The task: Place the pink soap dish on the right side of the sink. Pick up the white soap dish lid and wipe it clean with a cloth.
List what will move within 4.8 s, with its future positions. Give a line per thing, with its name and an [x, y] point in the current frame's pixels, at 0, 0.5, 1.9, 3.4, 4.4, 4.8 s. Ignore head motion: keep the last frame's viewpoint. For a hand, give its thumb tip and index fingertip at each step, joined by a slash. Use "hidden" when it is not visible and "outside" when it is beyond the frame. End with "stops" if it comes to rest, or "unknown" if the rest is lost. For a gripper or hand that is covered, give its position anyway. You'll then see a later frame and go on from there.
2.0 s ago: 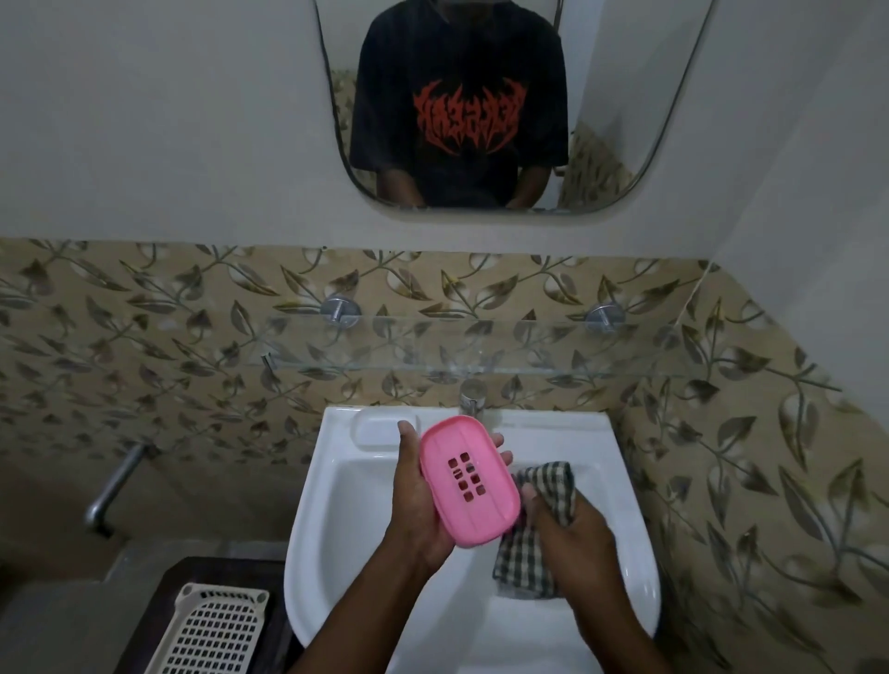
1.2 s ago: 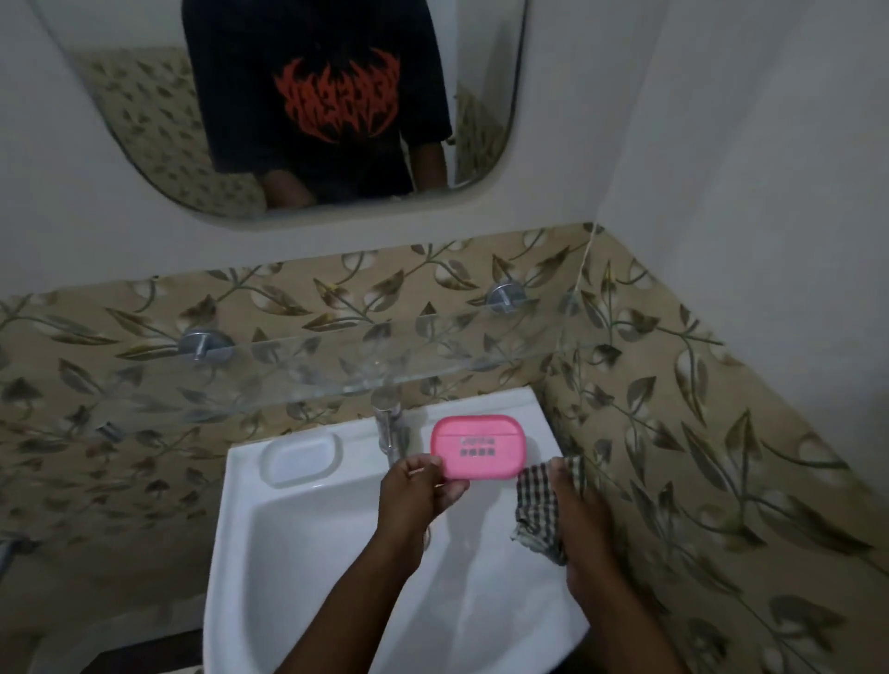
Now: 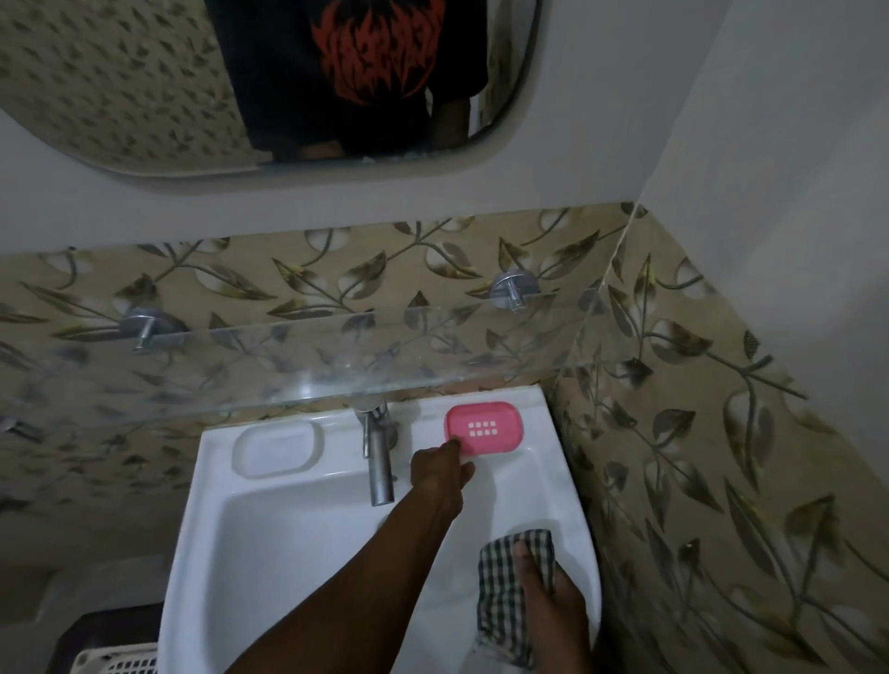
white patterned soap dish lid: [276, 447] [276, 447] [273, 482] [297, 561] [304, 567] [256, 561]
green checkered cloth: [511, 595] [427, 531] [297, 506] [415, 606] [381, 622] outside
left hand: [461, 442]/[459, 450] [365, 445]/[378, 460] [215, 505]/[205, 519] [227, 623]/[257, 573] [224, 582]/[245, 564] [156, 559]/[246, 522]
right hand: [518, 535]/[522, 545] [423, 487]/[424, 492] [279, 479]/[292, 485] [400, 576]/[399, 575] [354, 589]/[357, 579] [280, 665]/[283, 656]

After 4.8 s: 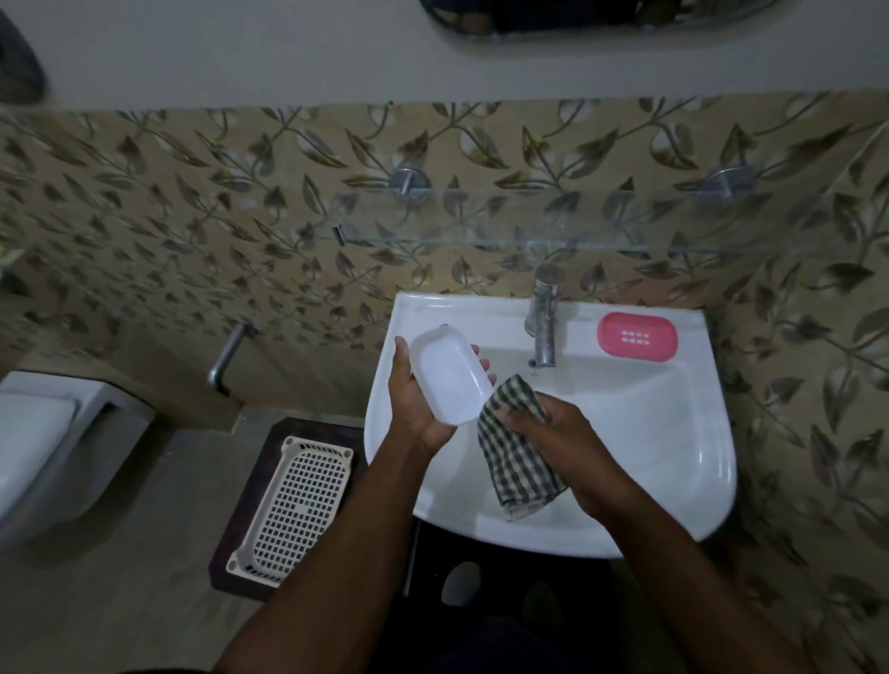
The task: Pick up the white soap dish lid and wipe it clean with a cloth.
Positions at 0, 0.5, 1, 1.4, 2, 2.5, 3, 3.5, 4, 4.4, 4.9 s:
white patterned soap dish lid: [450, 374] [469, 395] [470, 394] [465, 393] [473, 385] [475, 379] [476, 373] [487, 358] [483, 360] [474, 339] [502, 340]
green checkered cloth: [517, 447] [475, 358] [485, 381] [486, 410] [495, 407] [482, 418] [478, 418] [493, 419] [496, 406] [489, 405] [526, 377]
left hand: [407, 336]/[457, 336] [457, 354]/[505, 359] [445, 346]/[497, 351] [444, 352]/[489, 354] [445, 343]/[489, 347] [445, 341]/[489, 346] [447, 335]/[488, 352] [458, 315]/[496, 327] [451, 314]/[492, 328] [441, 309]/[473, 303] [461, 300]/[507, 307]
right hand: [500, 408]/[497, 410] [482, 356]/[487, 351] [479, 357]/[487, 344] [474, 385]/[480, 375] [493, 379]/[497, 383] [507, 416]/[501, 412] [482, 417]/[476, 412] [505, 417]/[488, 401] [521, 405]/[498, 395] [476, 382]/[482, 377] [569, 361]/[543, 359]

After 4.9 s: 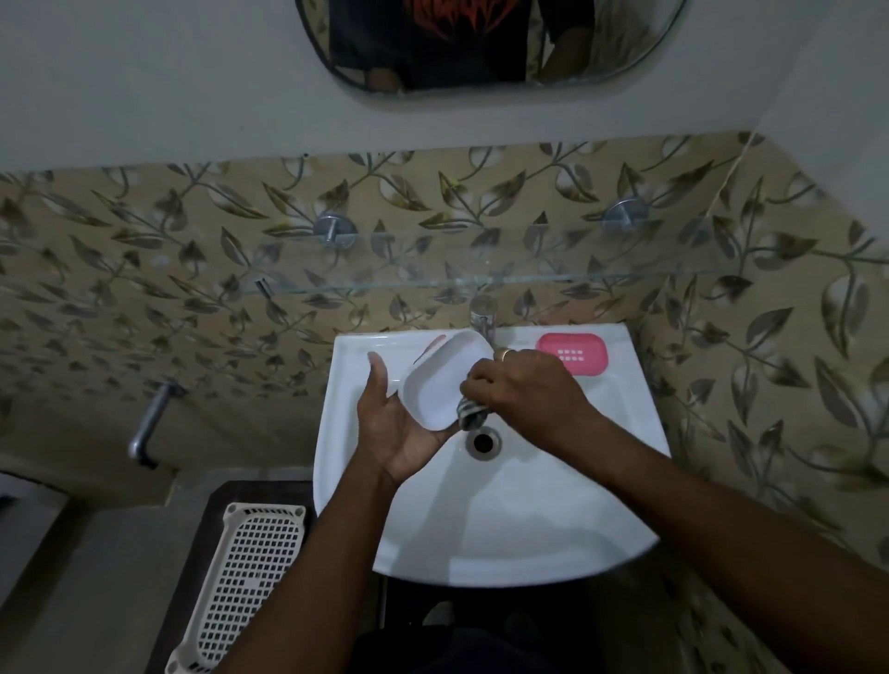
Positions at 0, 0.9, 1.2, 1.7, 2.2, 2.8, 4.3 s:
white patterned soap dish lid: [443, 379] [456, 385] [448, 391] [443, 385] [428, 389] [436, 394] [435, 394]
green checkered cloth: [471, 413] [459, 421] [460, 436] [429, 453] [446, 445] [446, 466] [512, 385]
left hand: [397, 345]/[445, 345] [447, 373]/[460, 352] [432, 378]/[451, 356] [421, 376]/[441, 362] [398, 355]/[452, 358] [414, 362]/[458, 364] [405, 357]/[440, 364]
right hand: [510, 391]/[484, 393] [471, 424]/[457, 407] [472, 430]/[449, 415] [422, 446]/[422, 418] [468, 445]/[451, 436] [457, 446]/[437, 436] [499, 359]/[511, 356]

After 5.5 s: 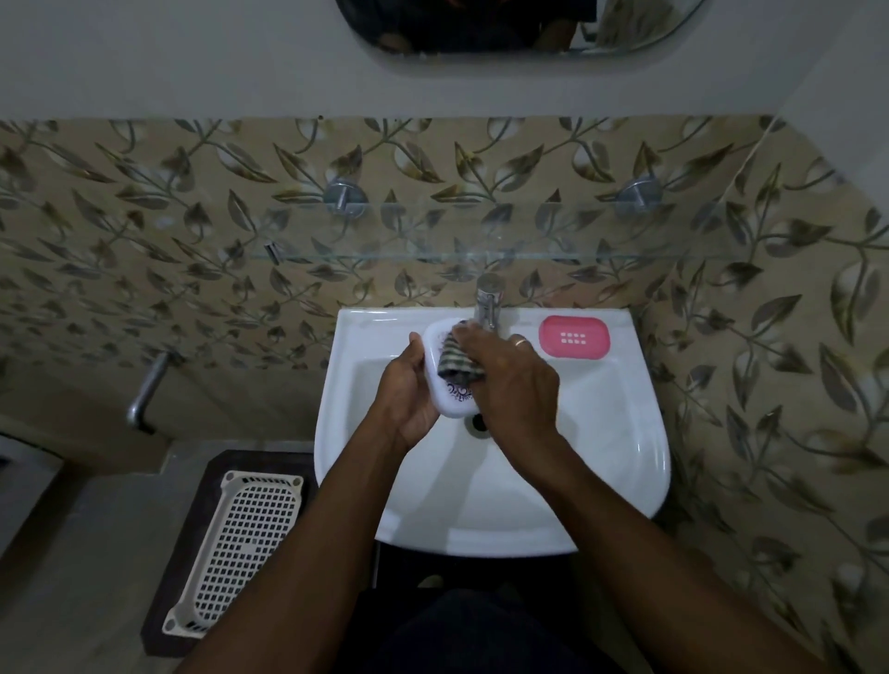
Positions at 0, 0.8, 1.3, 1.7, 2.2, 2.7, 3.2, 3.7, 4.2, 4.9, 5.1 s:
white patterned soap dish lid: [449, 370] [432, 359] [431, 369] [446, 388] [452, 384] [437, 350] [459, 352] [478, 354] [492, 341] [459, 316] [463, 300]
green checkered cloth: [460, 359] [477, 407] [479, 410] [485, 368] [497, 403] [504, 417] [498, 389] [524, 368] [535, 355] [491, 380] [479, 348]
left hand: [416, 338]/[461, 345] [392, 342]/[433, 338] [418, 321]/[449, 337] [451, 342]/[486, 347] [454, 337]/[495, 350] [428, 315]/[457, 309] [507, 379]/[489, 374] [512, 365]/[485, 366] [515, 356]/[506, 341] [406, 282]/[467, 290] [431, 289]/[488, 294]
right hand: [471, 370]/[460, 330] [492, 422]/[474, 364] [490, 421]/[476, 367] [475, 356]/[459, 323] [497, 407]/[483, 349] [491, 418]/[499, 359] [517, 387]/[486, 340] [517, 366]/[508, 315] [533, 332]/[527, 308] [538, 371]/[471, 355] [501, 346]/[462, 311]

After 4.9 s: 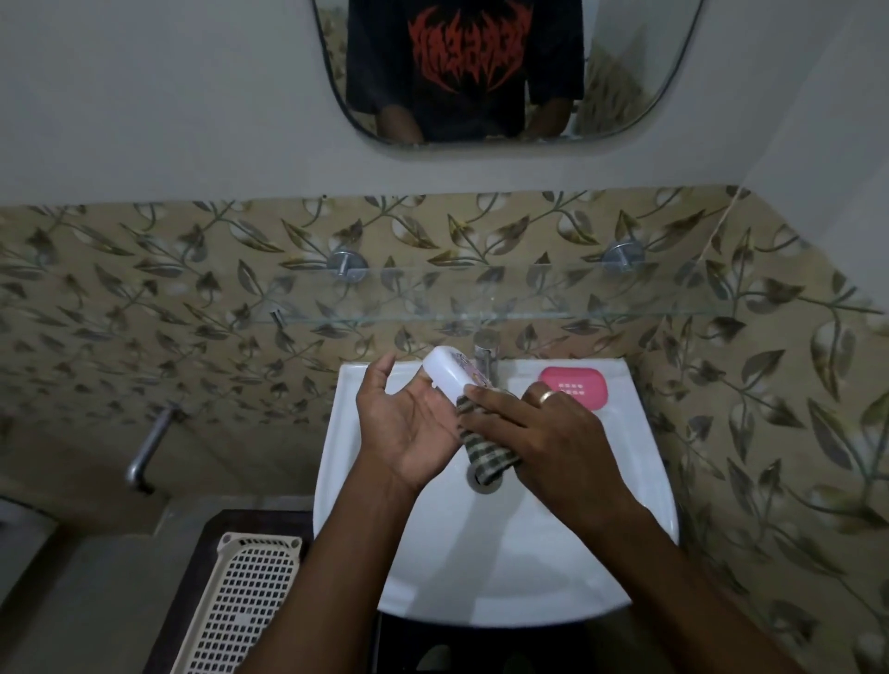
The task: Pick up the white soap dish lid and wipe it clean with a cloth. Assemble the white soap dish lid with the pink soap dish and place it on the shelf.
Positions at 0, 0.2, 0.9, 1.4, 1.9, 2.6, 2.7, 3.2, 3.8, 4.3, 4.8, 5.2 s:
white patterned soap dish lid: [454, 377] [457, 362] [466, 373] [465, 388] [436, 454] [354, 511] [355, 509] [371, 473] [516, 401] [594, 372] [577, 375] [578, 380]
green checkered cloth: [485, 445] [471, 410] [533, 431] [517, 428] [479, 408] [415, 385] [411, 383] [401, 395] [382, 392] stops
left hand: [403, 348]/[462, 351] [427, 354]/[482, 356] [437, 364]/[454, 353] [445, 376]/[463, 364] [419, 432]/[439, 421] [339, 503]/[344, 486] [339, 502]/[345, 485] [357, 466]/[364, 453] [503, 395]/[505, 388] [579, 386]/[568, 369] [572, 385]/[558, 382] [572, 387]/[559, 378]
right hand: [531, 433]/[467, 417] [496, 407]/[456, 374] [532, 423]/[533, 376] [524, 423]/[527, 373] [455, 395]/[458, 379] [417, 371]/[414, 381] [414, 373]/[411, 380] [417, 389]/[422, 403] [509, 438]/[548, 383] [606, 407]/[614, 357] [592, 402]/[595, 356] [587, 408]/[596, 361]

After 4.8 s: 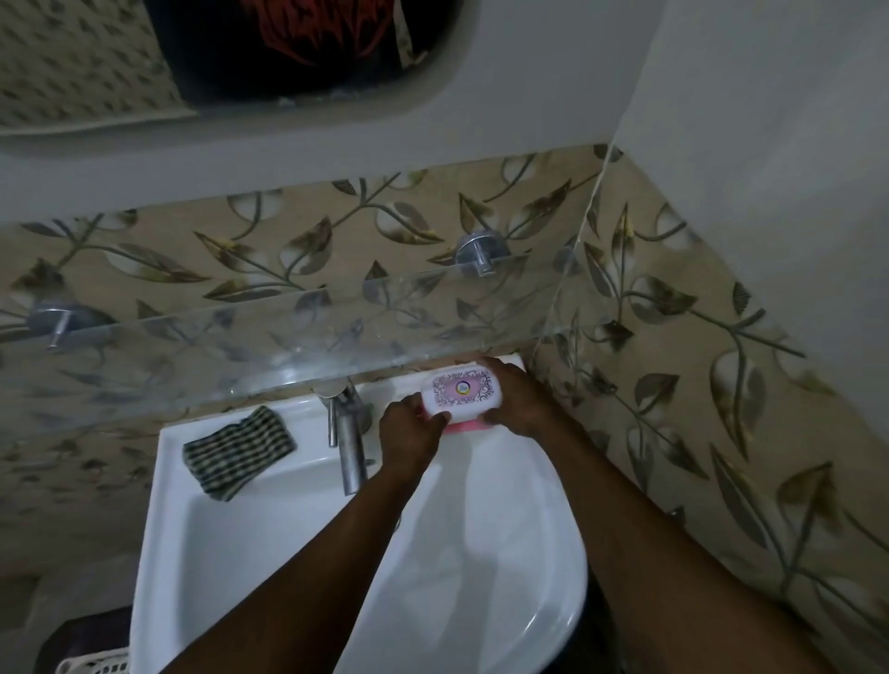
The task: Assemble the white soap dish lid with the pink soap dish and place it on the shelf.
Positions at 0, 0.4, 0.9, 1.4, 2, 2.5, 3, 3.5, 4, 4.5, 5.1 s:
pink soap dish: [467, 422] [463, 430] [443, 492] [285, 541] [238, 527] [237, 517] [232, 514] [254, 499] [289, 423] [271, 355] [285, 352]
white patterned soap dish lid: [461, 392] [461, 401] [435, 456] [286, 494] [243, 477] [243, 469] [247, 470] [249, 445] [272, 372] [259, 303] [276, 310]
left hand: [452, 415]/[441, 406] [450, 421]/[438, 404] [398, 464]/[387, 444] [250, 544]/[230, 459] [193, 532]/[162, 459] [202, 520]/[162, 445] [199, 508]/[164, 449] [159, 457]/[180, 453] [196, 368]/[186, 392] [211, 321]/[207, 343] [233, 320]/[232, 336]
right hand: [483, 420]/[483, 360] [476, 433]/[484, 368] [442, 522]/[467, 417] [291, 578]/[336, 458] [253, 544]/[305, 434] [246, 555]/[294, 432] [242, 572]/[301, 431] [270, 531]/[309, 401] [323, 354]/[329, 326] [295, 328]/[315, 273] [307, 336]/[323, 286]

